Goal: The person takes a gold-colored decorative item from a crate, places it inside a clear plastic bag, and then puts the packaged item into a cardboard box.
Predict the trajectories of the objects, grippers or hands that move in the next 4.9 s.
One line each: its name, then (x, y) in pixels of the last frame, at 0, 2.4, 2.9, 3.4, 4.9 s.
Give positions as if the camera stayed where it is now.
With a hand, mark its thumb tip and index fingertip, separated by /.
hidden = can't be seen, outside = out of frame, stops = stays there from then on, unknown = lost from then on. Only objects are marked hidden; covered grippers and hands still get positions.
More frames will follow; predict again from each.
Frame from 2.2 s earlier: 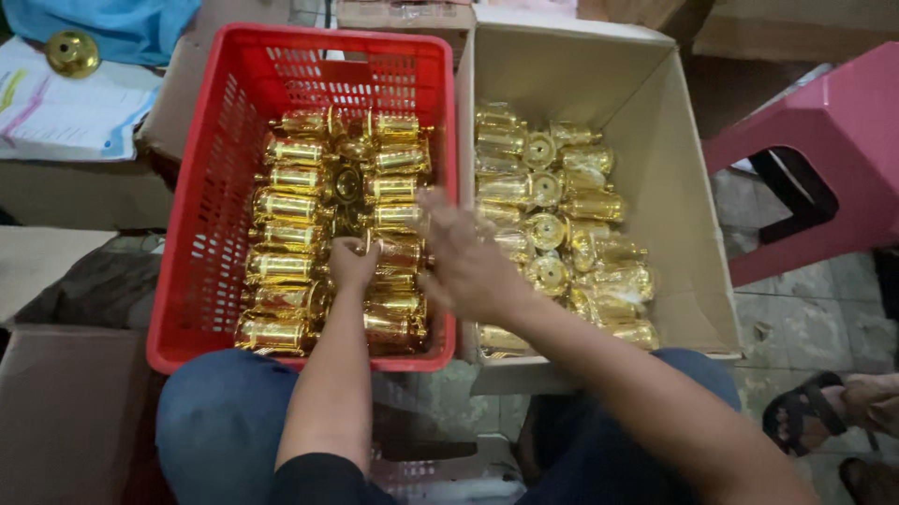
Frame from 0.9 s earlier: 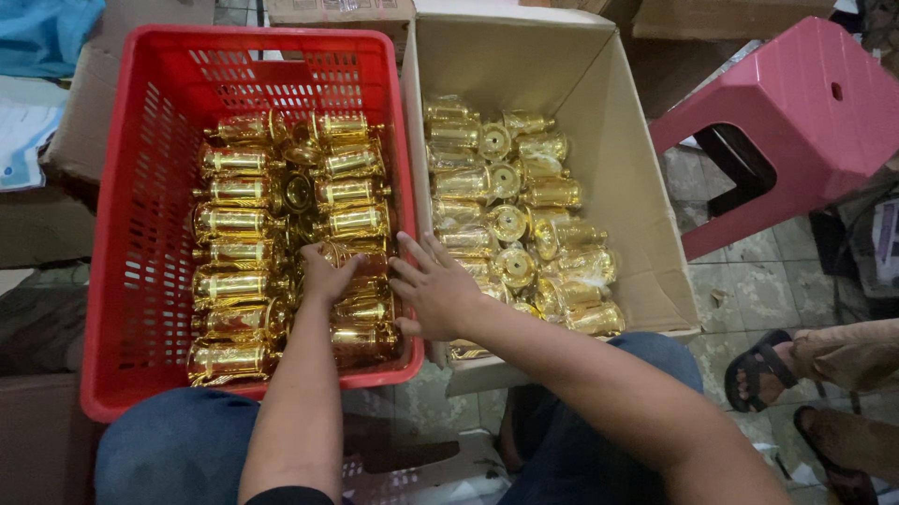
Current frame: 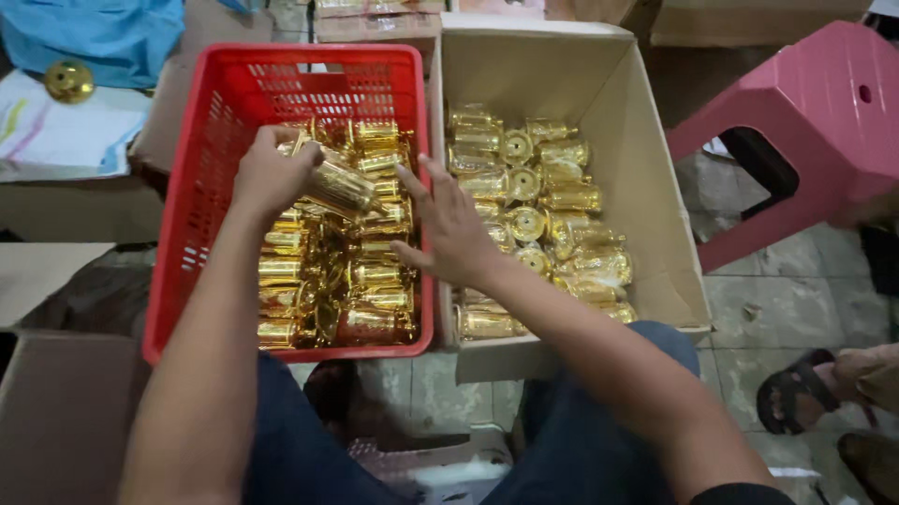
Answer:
gold trophy cup: (332, 181) (490, 280) (548, 231) hidden (423, 229)
clear plastic bag: hidden hidden hidden (139, 264) (414, 179)
right hand: (391, 243)/(396, 167) (429, 247)/(471, 157) (452, 221)/(486, 144) (471, 312)/(421, 248) (460, 262)/(449, 192)

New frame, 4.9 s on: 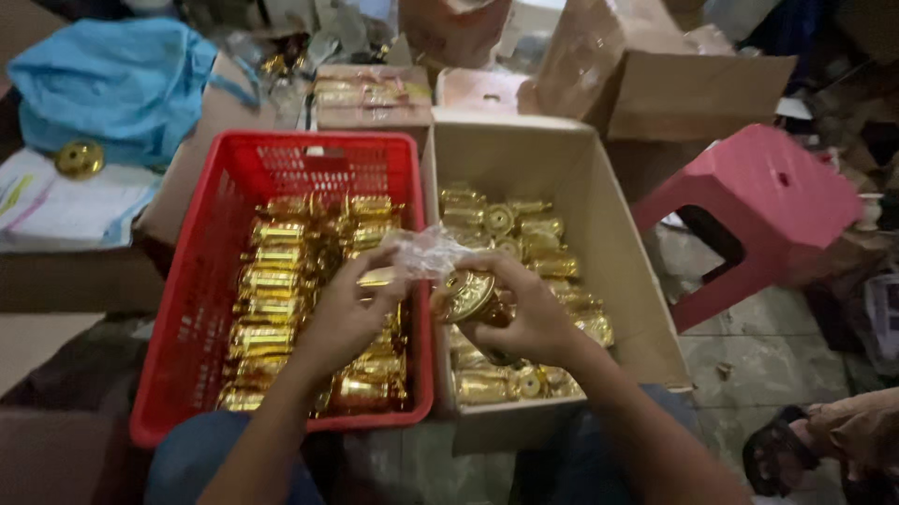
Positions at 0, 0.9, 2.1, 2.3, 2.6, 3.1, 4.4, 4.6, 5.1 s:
gold trophy cup: (473, 304) (505, 316) (501, 317) (495, 331) (506, 304) (430, 314) (425, 294) (428, 281) (453, 309)
clear plastic bag: (426, 255) (409, 275) (420, 302) (397, 278) (379, 264) (369, 269) (422, 281) (458, 267) (464, 288)
left hand: (411, 285)/(402, 250) (383, 267)/(373, 254) (349, 283)/(382, 287) (323, 295)/(375, 252) (355, 306)/(394, 234) (437, 329)/(405, 243) (451, 362)/(488, 285) (444, 304)/(405, 261) (387, 257)/(407, 259)
right hand: (468, 330)/(456, 266) (505, 315)/(477, 254) (493, 355)/(482, 294) (491, 371)/(466, 309) (499, 342)/(489, 268) (438, 355)/(434, 287) (436, 320)/(428, 276) (451, 304)/(449, 281) (466, 308)/(473, 265)

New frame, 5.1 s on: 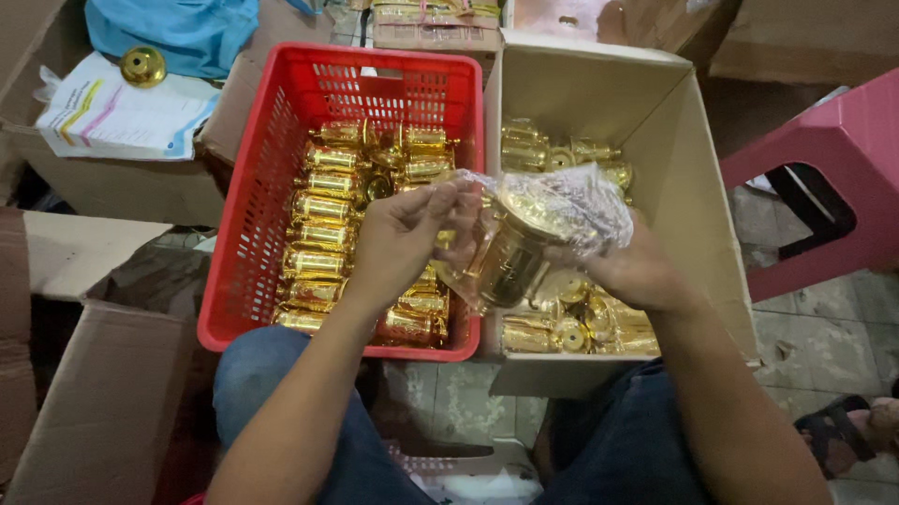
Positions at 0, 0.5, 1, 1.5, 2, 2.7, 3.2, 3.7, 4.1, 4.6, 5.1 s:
gold trophy cup: (515, 252) (533, 196) (518, 247) (483, 258) (470, 279) (482, 234) (466, 263) (477, 248) (478, 264) (502, 256) (471, 274)
clear plastic bag: (534, 231) (547, 189) (535, 233) (521, 245) (495, 267) (489, 198) (456, 223) (470, 205) (478, 224) (497, 217) (472, 258)
left hand: (457, 188)/(476, 193) (478, 274)/(478, 196) (496, 239)/(484, 188) (510, 280)/(489, 184) (499, 289)/(480, 229) (462, 211)/(452, 204) (366, 153)/(371, 150) (468, 219)/(459, 212) (444, 186)/(454, 187) (489, 228)/(493, 212) (390, 173)/(417, 187)
right hand: (533, 253)/(541, 208) (582, 212)/(569, 185) (528, 239)/(538, 202) (481, 258)/(516, 212) (490, 289)/(486, 245) (525, 221)/(524, 220) (504, 231)/(490, 220) (528, 226)/(509, 225) (535, 204)/(504, 220) (566, 194)/(529, 208) (519, 222)/(494, 219)

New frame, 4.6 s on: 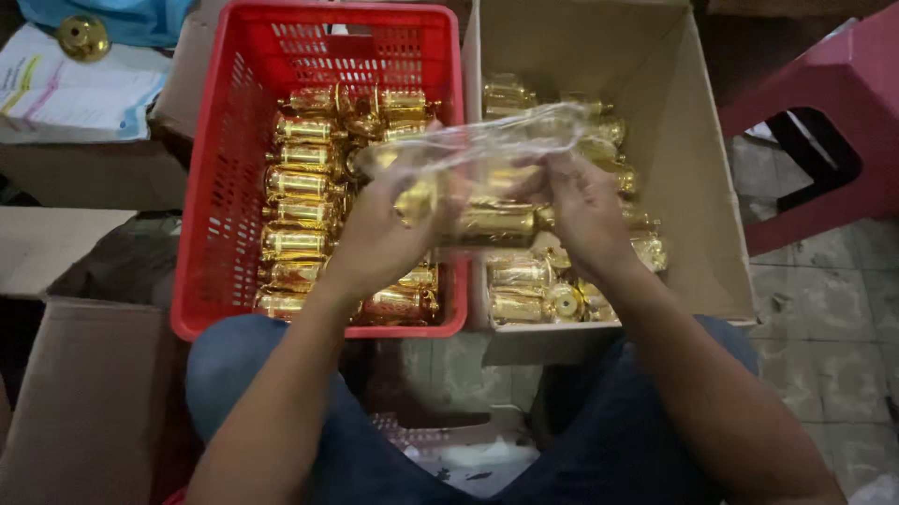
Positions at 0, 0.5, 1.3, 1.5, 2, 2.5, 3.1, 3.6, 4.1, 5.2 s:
gold trophy cup: (485, 223) (453, 244) (473, 272) (480, 276) (475, 267) (468, 291) (472, 291) (482, 275) (480, 235) (478, 254)
clear plastic bag: (478, 180) (453, 227) (474, 261) (481, 260) (476, 258) (468, 283) (472, 285) (482, 265) (481, 224) (478, 248)
left hand: (464, 193)/(472, 175) (354, 136)/(386, 150) (443, 172)/(468, 218) (468, 207)/(485, 231) (488, 242)/(492, 216) (492, 268)/(481, 252) (483, 240)/(454, 241) (495, 240)/(457, 243) (482, 214)/(462, 231) (474, 219)/(457, 234)
right hand: (554, 150)/(514, 168) (503, 184)/(477, 183) (496, 196)/(499, 188) (496, 200)/(498, 194) (484, 210)/(472, 204) (478, 243)/(459, 236) (488, 245)/(480, 238) (492, 203)/(479, 216) (482, 184)/(480, 158) (487, 236)/(481, 212)

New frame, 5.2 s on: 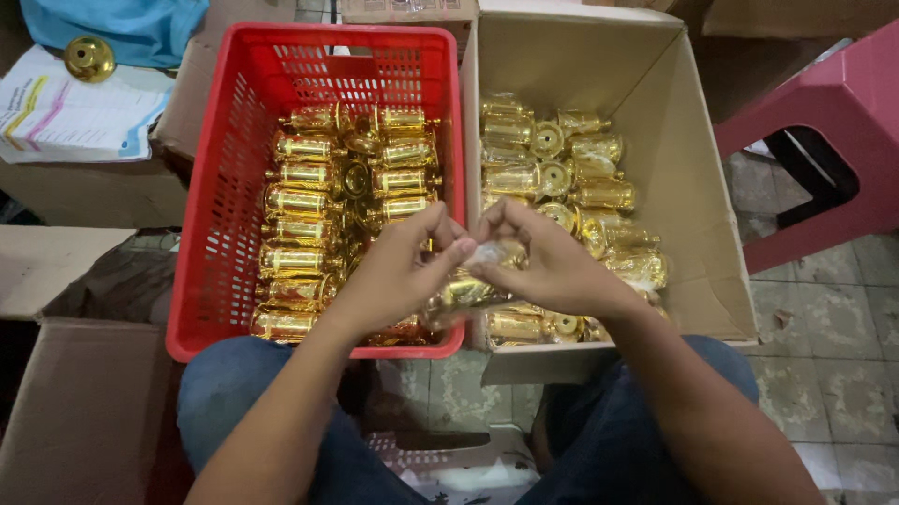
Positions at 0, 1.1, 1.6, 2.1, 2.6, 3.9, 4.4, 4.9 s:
gold trophy cup: (471, 285) (464, 247) (473, 276) (468, 284) (473, 282) (473, 293) (472, 281) (465, 292)
clear plastic bag: (471, 279) (466, 238) (476, 265) (468, 282) (473, 275) (474, 287) (473, 276) (466, 288)
left hand: (467, 250)/(449, 265) (452, 221)/(438, 234) (489, 251)/(480, 253) (457, 232)/(441, 235) (475, 257)/(466, 240) (477, 256)/(469, 273) (471, 252)/(462, 247) (456, 239)/(450, 263)
right hand: (479, 267)/(473, 243) (503, 217)/(491, 204) (510, 227)/(496, 210) (461, 298)/(470, 257) (489, 244)/(484, 248) (487, 253)/(483, 226) (487, 249)/(473, 229) (489, 241)/(488, 204)

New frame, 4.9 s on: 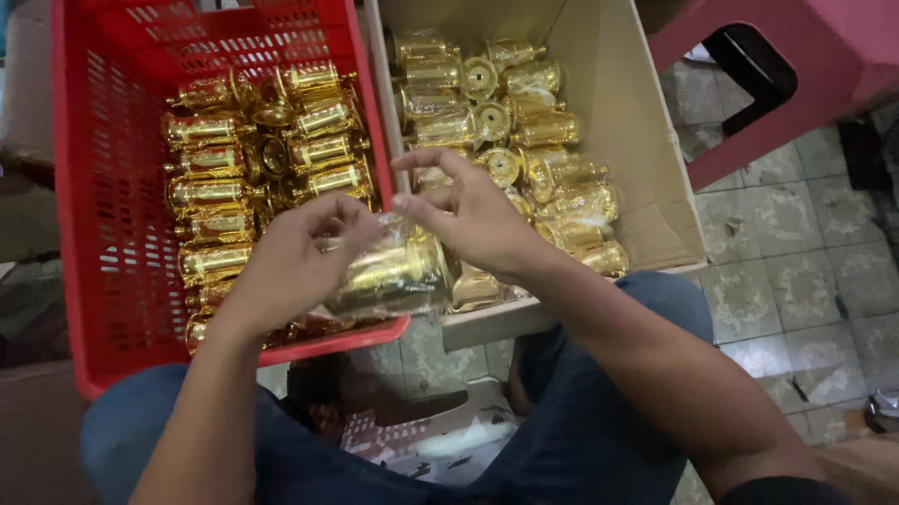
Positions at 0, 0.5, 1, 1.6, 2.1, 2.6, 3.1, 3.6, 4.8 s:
gold trophy cup: (389, 272) (400, 283) (372, 249) (420, 234) (552, 127) (551, 136) (548, 144) (552, 147) hidden
clear plastic bag: (389, 268) (400, 277) (372, 249) (418, 234) (550, 127) (549, 136) (546, 144) (550, 147) hidden
left hand: (365, 215)/(370, 241) (412, 265)/(408, 256) (358, 201)/(376, 211) (336, 185)/(403, 198) (320, 191)/(364, 180) (329, 210)/(369, 202) (326, 213)/(368, 206) (336, 214)/(374, 206) (9, 465)/(19, 448)
right hand: (402, 210)/(397, 166) (422, 180)/(409, 162) (385, 248)/(375, 144) (445, 268)/(383, 197) (564, 138)/(533, 111) (529, 168)/(526, 125) (520, 159)/(530, 133) (525, 165)/(531, 140) (444, 328)/(388, 298)

